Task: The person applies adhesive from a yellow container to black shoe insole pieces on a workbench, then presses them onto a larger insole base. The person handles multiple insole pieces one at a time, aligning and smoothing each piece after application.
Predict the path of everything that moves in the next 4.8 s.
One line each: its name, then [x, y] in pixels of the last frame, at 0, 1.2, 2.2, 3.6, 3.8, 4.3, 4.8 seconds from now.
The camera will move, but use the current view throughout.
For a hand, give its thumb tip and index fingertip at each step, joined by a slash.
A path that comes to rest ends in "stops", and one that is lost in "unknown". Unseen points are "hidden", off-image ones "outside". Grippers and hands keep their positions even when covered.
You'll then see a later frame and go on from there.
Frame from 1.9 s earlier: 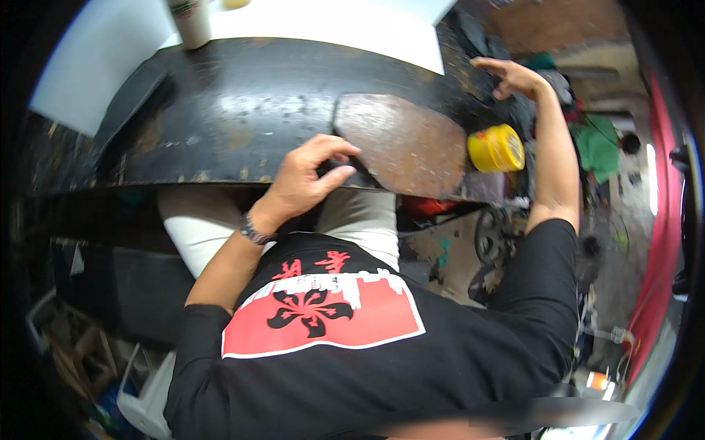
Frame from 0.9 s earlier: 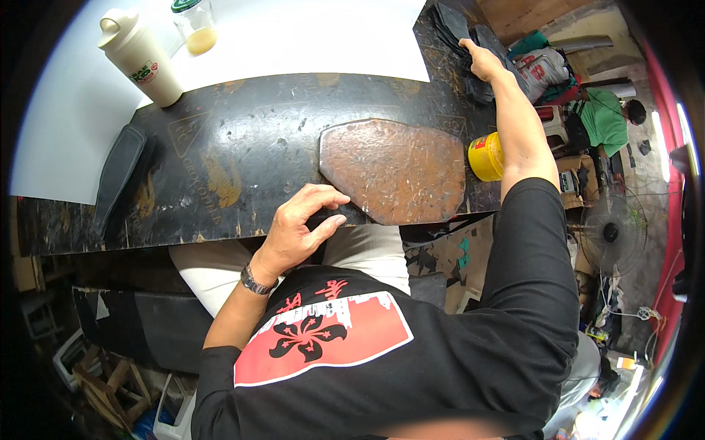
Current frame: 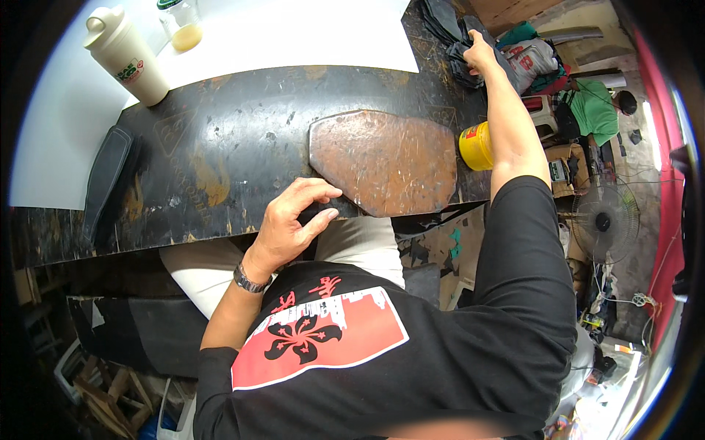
large stack of black insole pieces: [108, 179] [108, 179] [113, 164] [231, 155] [238, 151] [217, 150] [220, 158]
left hand: [331, 213]/[335, 193] [304, 166]/[318, 111] [120, 189]/[103, 159] [201, 157]/[208, 142] [218, 150]/[219, 139] [196, 148]/[180, 125] [439, 161]/[447, 113]
right hand: [466, 56]/[469, 33] [323, 172]/[338, 102] [335, 136]/[372, 89] [293, 167]/[313, 109] [276, 197]/[317, 115] [458, 138]/[483, 110] [475, 123]/[492, 99]

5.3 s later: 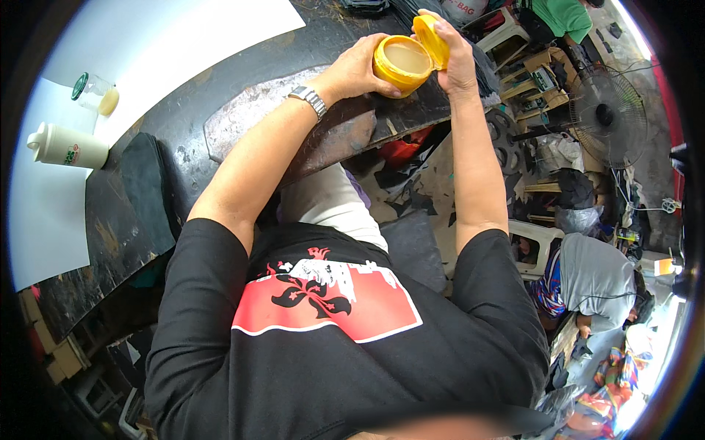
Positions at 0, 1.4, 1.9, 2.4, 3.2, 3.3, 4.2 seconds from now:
left hand: [398, 94]/[390, 38] [403, 90]/[389, 37] [406, 88]/[388, 38] [408, 87]/[389, 37] [171, 195]/[167, 192] [144, 201]/[139, 201] [140, 150]/[133, 139]
right hand: [436, 27]/[421, 14] [405, 11]/[401, 9] [404, 97]/[426, 90] [413, 63]/[431, 55] [427, 60]/[446, 80] [408, 80]/[427, 108] [321, 154]/[319, 109]

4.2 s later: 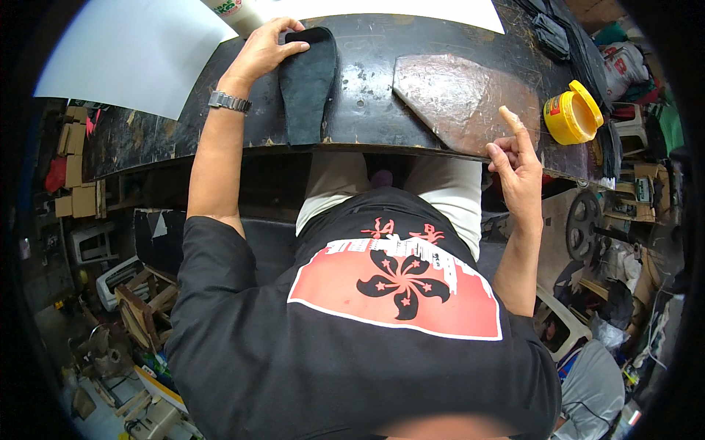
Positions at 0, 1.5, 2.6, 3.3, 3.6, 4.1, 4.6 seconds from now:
small stack of black insole pieces: [308, 75] [506, 102] [477, 105] [464, 102] [464, 102] [464, 102] hidden
black insole piece: hidden [504, 100] [477, 102] [467, 102] stops
left hand: [303, 44]/[298, 31] [473, 119]/[483, 71] [432, 125]/[437, 79] [432, 122]/[431, 108] [428, 122]/[427, 110] [415, 124]/[418, 111] [413, 124]/[415, 113]
right hand: [488, 147]/[503, 110] [522, 98]/[581, 87] [509, 116]/[547, 86] [488, 106]/[518, 86] [487, 112]/[519, 90] [467, 115]/[488, 76] [435, 133]/[447, 85]

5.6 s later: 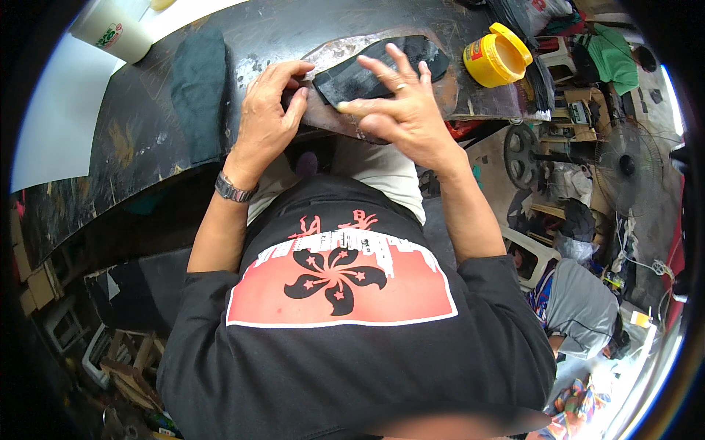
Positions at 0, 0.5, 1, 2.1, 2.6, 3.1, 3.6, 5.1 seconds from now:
black insole piece: [378, 69] [378, 69] [378, 69] [378, 69] [378, 69] [378, 69] [395, 63] [364, 34]
left hand: [301, 91]/[309, 67] [323, 109]/[316, 73] [331, 104]/[324, 62] [323, 102]/[325, 72] [305, 97]/[322, 60] [300, 84]/[314, 48] [354, 54]/[357, 35] outside
right hand: [365, 121]/[352, 102] [466, 64]/[422, 52] [520, 60]/[521, 67] [417, 81]/[437, 49] [362, 117]/[366, 72] [402, 98]/[366, 89] [446, 68]/[464, 42] [468, 54]/[474, 33]

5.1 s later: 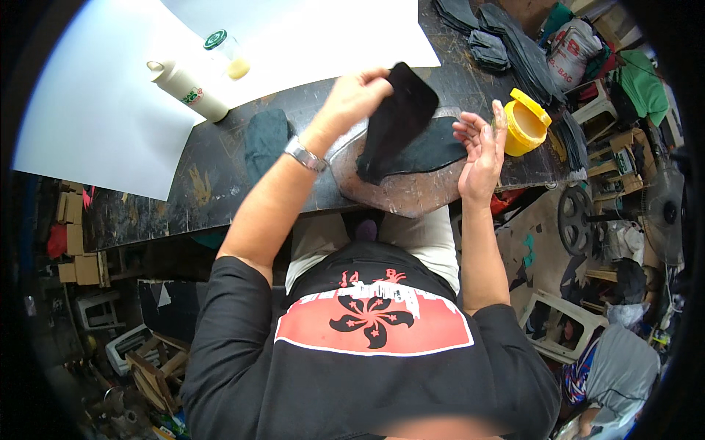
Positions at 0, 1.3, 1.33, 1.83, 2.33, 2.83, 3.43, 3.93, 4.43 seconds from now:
black insole piece: [397, 119] [347, 70] stops
left hand: [385, 86]/[391, 79] [495, 148]/[497, 101] [499, 150]/[500, 104] [503, 144]/[499, 103] [421, 142]/[426, 109] [379, 179]/[377, 161] [380, 172]/[379, 158] [373, 175]/[372, 161] [365, 177]/[365, 162]
right hand: [487, 127]/[493, 103] [522, 152]/[538, 145] [521, 151]/[537, 144] [506, 147]/[525, 137] [524, 111]/[533, 127] [521, 123]/[530, 151] [432, 152]/[463, 124] [433, 148]/[459, 112] [411, 163]/[415, 122]

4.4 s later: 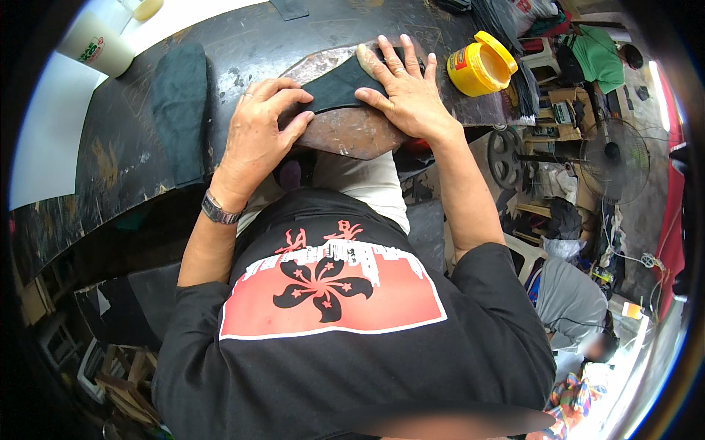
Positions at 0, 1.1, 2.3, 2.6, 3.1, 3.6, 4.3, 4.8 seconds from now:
left hand: [305, 114]/[305, 97] [263, 95]/[278, 68] [295, 99]/[302, 86] [294, 97]/[302, 85] [284, 96]/[293, 87] [263, 104]/[270, 87] [264, 102]/[272, 84] [277, 84]/[283, 67]
right hand: [356, 97]/[362, 52] [318, 133]/[299, 91] [378, 98]/[426, 69] [347, 141]/[375, 98] [379, 111]/[390, 67] [315, 139]/[352, 77] [287, 148]/[291, 92] [454, 90]/[376, 92]

